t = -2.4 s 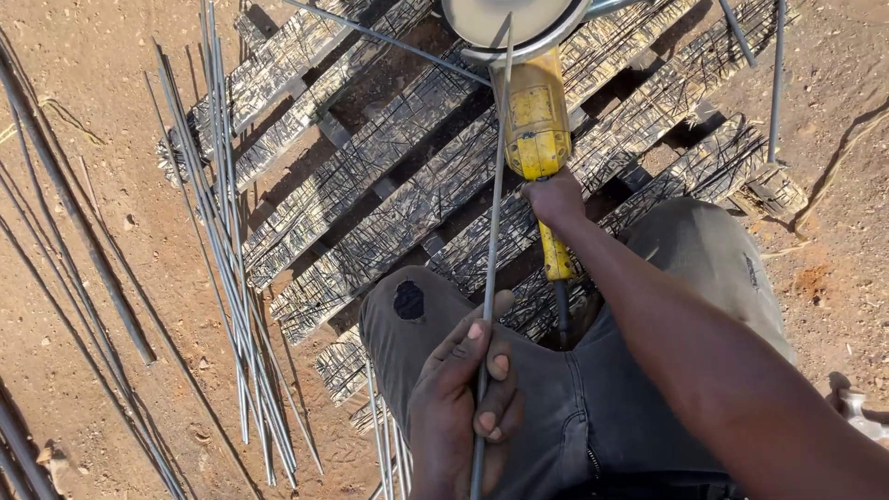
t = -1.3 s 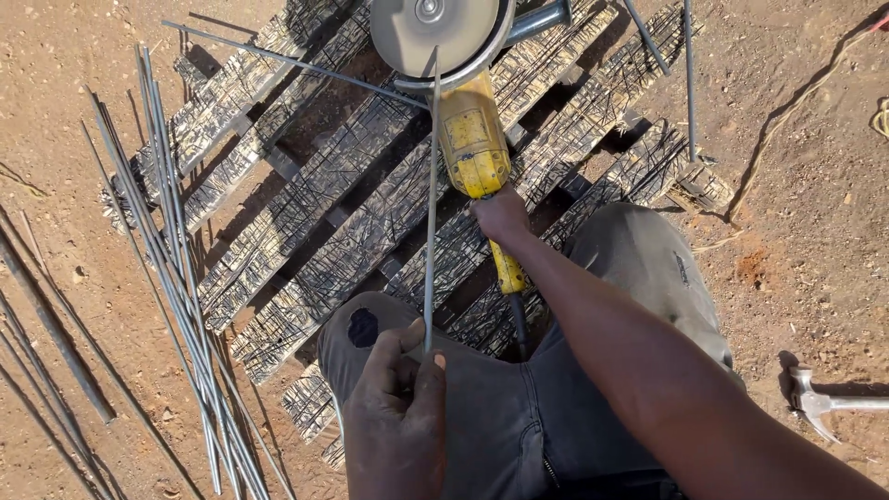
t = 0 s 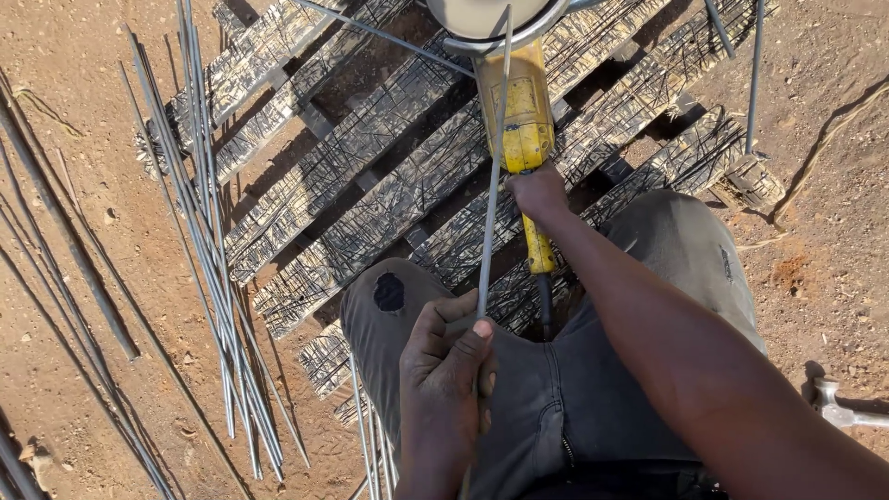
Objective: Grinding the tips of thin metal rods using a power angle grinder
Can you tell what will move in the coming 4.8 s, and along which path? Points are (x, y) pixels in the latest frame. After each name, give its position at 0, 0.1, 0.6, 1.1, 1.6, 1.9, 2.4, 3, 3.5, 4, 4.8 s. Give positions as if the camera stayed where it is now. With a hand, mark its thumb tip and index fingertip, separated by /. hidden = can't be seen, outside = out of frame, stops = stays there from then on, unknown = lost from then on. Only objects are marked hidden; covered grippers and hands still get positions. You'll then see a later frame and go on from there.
yellow angle grinder: (520, 108) (519, 108) (522, 104) (523, 105) (528, 100) (527, 97) (533, 97) (534, 96) (524, 96) (518, 99) (516, 105)
thin metal rod: (488, 250) (485, 254) (487, 272) (480, 273) (365, 283) (364, 386) hidden hidden hidden hidden hidden
thin metal rod: hidden hidden hidden hidden hidden hidden hidden (212, 292) (272, 254) (427, 222) (486, 235)
left hand: (485, 325)/(484, 305) (476, 324)/(485, 310) (480, 323)/(495, 334) (472, 326)/(502, 342) (380, 414)/(403, 429) (371, 484)/(380, 487) (280, 392)/(290, 403) (241, 342)/(253, 337) (336, 416)/(400, 392) (438, 337)/(476, 299) (495, 291)/(492, 277)
right hand: (505, 187)/(522, 162) (504, 189)/(522, 165) (511, 186)/(516, 172) (520, 184)/(522, 168) (514, 186)/(522, 172) (515, 185)/(524, 172) (523, 179)/(531, 175) (522, 185)/(531, 170) (510, 183)/(519, 174) stops

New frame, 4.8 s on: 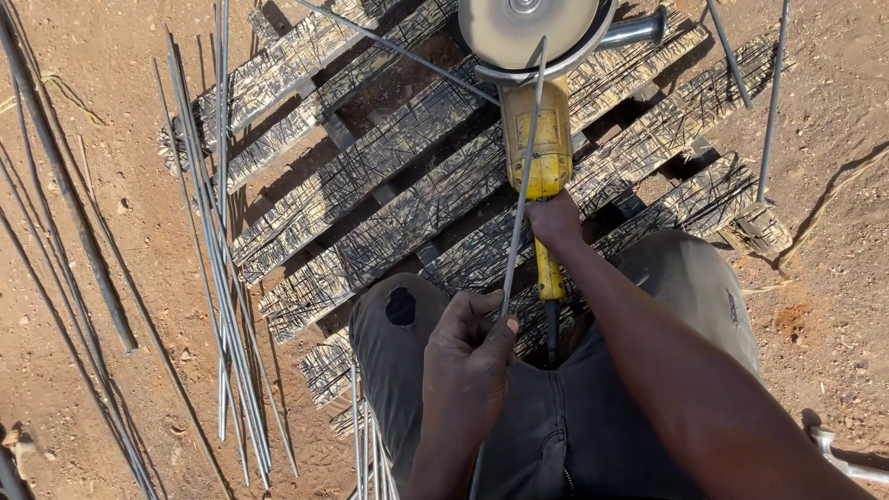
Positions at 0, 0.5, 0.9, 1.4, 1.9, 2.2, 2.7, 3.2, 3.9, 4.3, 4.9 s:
thin metal rod: (511, 264) (487, 260) (496, 261) (508, 254) (480, 260) (345, 261) (327, 217) (324, 237) stops
thin metal rod: hidden hidden hidden hidden hidden hidden hidden (229, 261) (260, 266) (409, 202) (487, 257)
left hand: (510, 318)/(507, 303) (480, 308)/(485, 304) (496, 311)/(498, 315) (489, 310)/(511, 310) (464, 310)/(495, 309) (364, 293)/(369, 297) (348, 236)/(338, 229) (257, 326)/(253, 325) (289, 398)/(334, 385) (393, 361)/(416, 311) (460, 368)/(493, 335)

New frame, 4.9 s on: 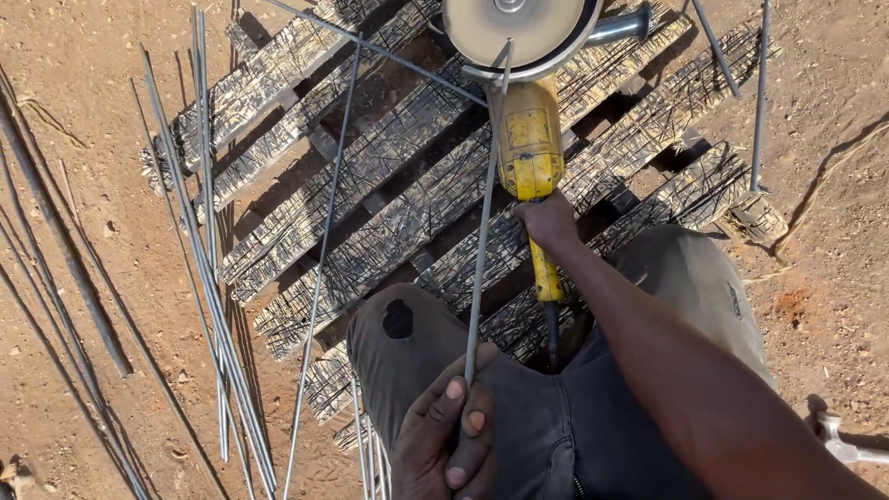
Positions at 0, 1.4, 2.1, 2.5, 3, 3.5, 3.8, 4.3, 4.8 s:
thin metal rod: (479, 271) (502, 274) (506, 277) (434, 283) (351, 276) (343, 276) stops
thin metal rod: hidden hidden hidden hidden hidden hidden (218, 234) (210, 261) (453, 230)
left hand: (457, 388)/(490, 351) (494, 384)/(494, 355) (480, 388)/(515, 351) (413, 381)/(441, 352) (349, 326)/(345, 319) (204, 312)/(194, 311) (219, 327)/(220, 309) (224, 332)/(218, 325) (439, 379)/(483, 345)
right hand: (514, 214)/(523, 194) (514, 213)/(522, 198) (519, 213)/(524, 202) (516, 216)/(529, 198) (519, 213)/(527, 200) (538, 207)/(539, 209) (546, 207)/(543, 210) (533, 202)/(540, 209) (521, 209)/(533, 198)

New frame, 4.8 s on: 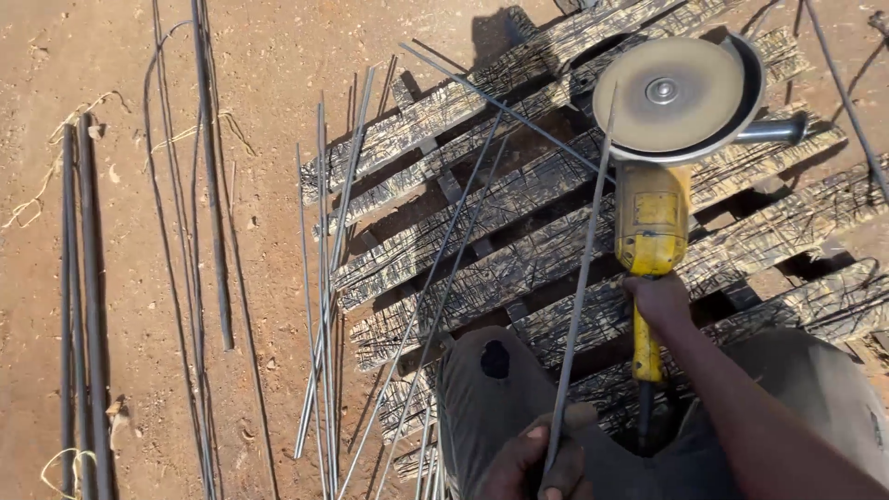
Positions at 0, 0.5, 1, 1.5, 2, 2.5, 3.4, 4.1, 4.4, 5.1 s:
thin metal rod: (581, 292) (654, 323) (654, 317) (526, 178) (480, 221) (433, 265) (670, 304) (684, 318) (687, 307) (478, 323)
left hand: (541, 433)/(592, 412) (580, 446)/(615, 448) (586, 445)/(592, 450) (551, 379)/(551, 354) unknown
right hand: (629, 285)/(642, 277) (625, 285)/(639, 269) (620, 283)/(640, 266) (632, 277)/(644, 264) (628, 278)/(641, 261) (626, 277)/(642, 264) (636, 276)/(637, 276) (629, 281)/(643, 265) (628, 281)/(646, 259) (635, 285)/(642, 277)

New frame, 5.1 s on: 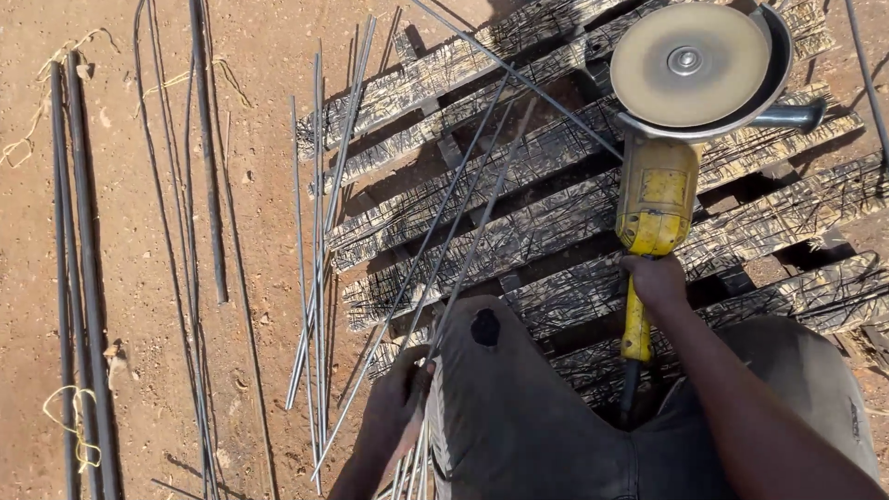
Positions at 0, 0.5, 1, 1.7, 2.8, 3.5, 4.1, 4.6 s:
thin metal rod: (456, 292) (412, 273) (411, 281) stops
thin metal rod: (301, 285) (301, 285) (301, 261) (301, 210) (637, 274) (641, 269) (620, 285) (632, 293)
left hand: (434, 370)/(436, 358) (403, 329)/(405, 295) (305, 282)/(298, 285) (302, 264)/(303, 253) (600, 348)/(620, 368) (614, 352)/(608, 372) (600, 352)/(595, 362) (595, 355)/(627, 367)

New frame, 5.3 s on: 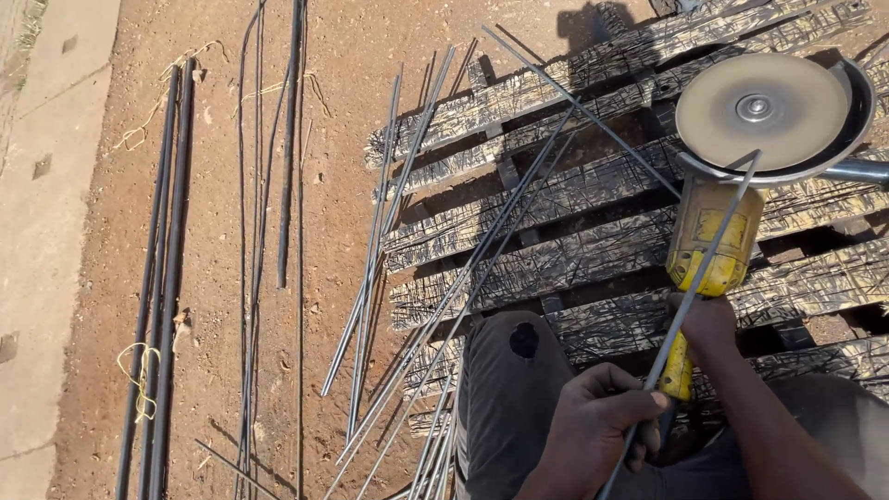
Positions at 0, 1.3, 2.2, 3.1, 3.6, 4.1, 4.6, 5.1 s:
yellow angle grinder: (717, 231) (721, 231) (738, 232) (717, 231) stops
thin metal rod: (676, 326) (436, 338) (427, 273) stops
thin metal rod: hidden hidden (378, 252) (365, 288) (562, 191) (441, 115) (347, 113) (418, 220)
left hand: (663, 399)/(637, 401) (430, 360)/(447, 375) (384, 300)/(369, 296) (348, 228)/(361, 252) (465, 287)/(470, 266) (387, 264)/(380, 242) (236, 205)/(263, 161) (418, 267)/(407, 205)
right hand: (665, 298)/(677, 292) (670, 300)/(679, 297) (683, 301)/(695, 298) (671, 301)/(691, 293) (669, 297)/(691, 284) (666, 299)/(682, 289) (667, 298)/(682, 294) (668, 303)/(680, 299)

